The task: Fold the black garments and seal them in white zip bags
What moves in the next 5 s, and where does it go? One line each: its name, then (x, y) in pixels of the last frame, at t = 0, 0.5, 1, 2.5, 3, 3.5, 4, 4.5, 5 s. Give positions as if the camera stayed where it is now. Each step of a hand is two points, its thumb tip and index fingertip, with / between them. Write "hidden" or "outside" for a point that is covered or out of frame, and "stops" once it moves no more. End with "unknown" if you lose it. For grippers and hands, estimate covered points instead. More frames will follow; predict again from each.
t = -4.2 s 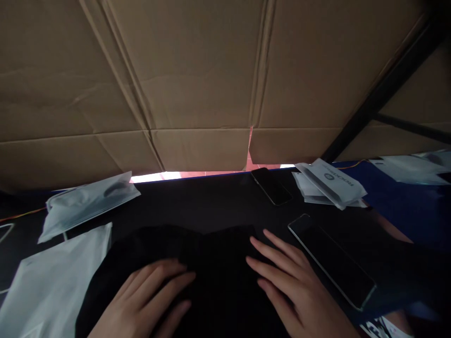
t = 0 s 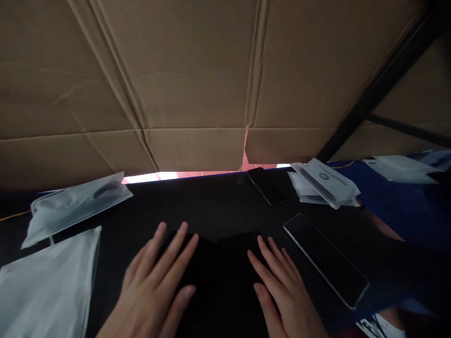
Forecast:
black garment: (211, 286) (206, 287) (221, 273) (224, 280) (220, 296) (260, 286) (234, 275) (219, 286) (203, 289)
white translucent zip bag: (48, 286) (48, 286) (48, 286) hidden hidden (171, 273) (187, 272) (176, 280) (178, 288)
right hand: (257, 282)/(246, 251) (251, 292)/(239, 258) (268, 287)/(260, 254) (221, 305)/(203, 298) outside/(201, 292) (271, 269)/(260, 251) (199, 290)/(194, 288) (199, 320)/(195, 299) (188, 326)/(177, 317)

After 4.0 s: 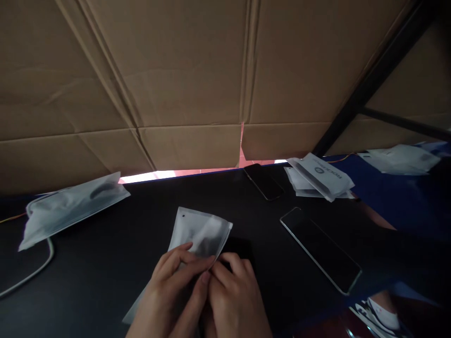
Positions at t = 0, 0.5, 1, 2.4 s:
black garment: (233, 268) (218, 279) (202, 282) (200, 287)
white translucent zip bag: (187, 268) (176, 275) (178, 283) (200, 287)
left hand: (200, 273)/(212, 254) (190, 296)/(202, 249) (175, 298)/(189, 255) (213, 251)/(220, 230)
right hand: (198, 283)/(194, 281) (199, 311)/(195, 292) (189, 317)/(178, 310) (265, 258)/(250, 249)

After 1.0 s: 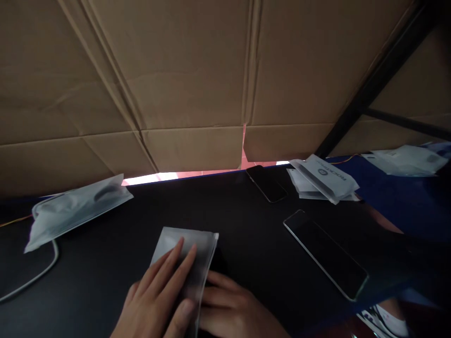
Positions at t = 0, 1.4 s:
white translucent zip bag: (180, 286) (202, 291)
left hand: (177, 302)/(190, 258) (215, 254)/(221, 233)
right hand: (191, 322)/(179, 315) (268, 261)/(252, 252)

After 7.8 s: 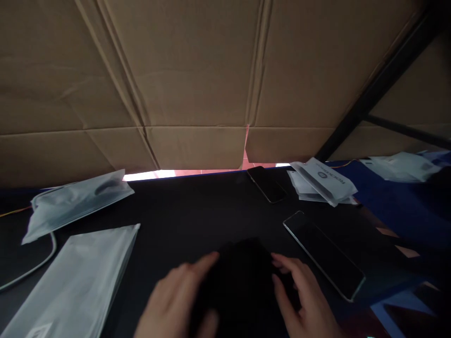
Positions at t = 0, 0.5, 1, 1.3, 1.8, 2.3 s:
black garment: (236, 286) (208, 283) (216, 286) (218, 282) (209, 273) (211, 273)
right hand: (280, 276)/(272, 257) (274, 285)/(267, 260) (299, 287)/(283, 284) (278, 248)/(272, 250) (239, 266)/(227, 236) (256, 266)/(246, 248)

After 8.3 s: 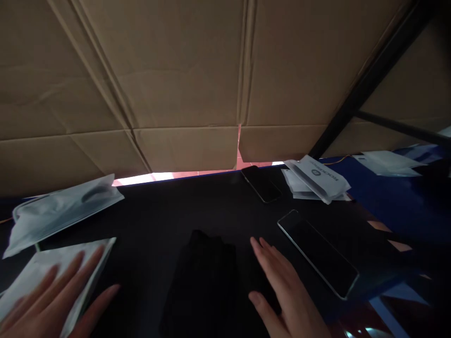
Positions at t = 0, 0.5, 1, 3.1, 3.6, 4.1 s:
black garment: (201, 286) (199, 293) (202, 294) (207, 288) (195, 303) (191, 303)
white translucent zip bag: hidden hidden (143, 267) (165, 278) (164, 288) (180, 297)
right hand: (252, 288)/(249, 247) outside/(193, 292) (196, 325)/(187, 288) (180, 321)/(190, 304) outside/(176, 332) (177, 327)/(167, 307)

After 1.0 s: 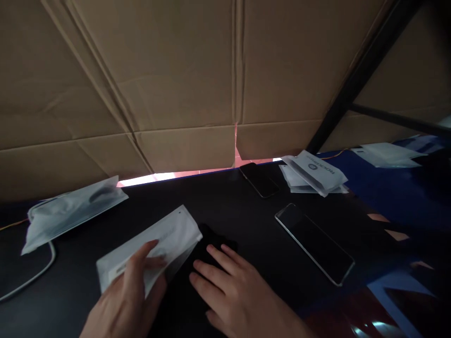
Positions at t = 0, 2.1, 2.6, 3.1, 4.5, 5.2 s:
black garment: (204, 282) (210, 277) (198, 289) (195, 290) (197, 285) (198, 286)
white translucent zip bag: (149, 258) (170, 267) (170, 276) (184, 284) (193, 284) (194, 284)
left hand: (159, 273)/(156, 244) (173, 320)/(183, 265) (176, 312)/(188, 264) outside/(203, 271) (188, 296)/(198, 254) (214, 234)/(225, 229)
right hand: (199, 308)/(190, 276) (185, 305)/(194, 291) (186, 324)/(181, 314) (182, 311)/(172, 293) (228, 283)/(214, 292) (229, 235)/(222, 240)

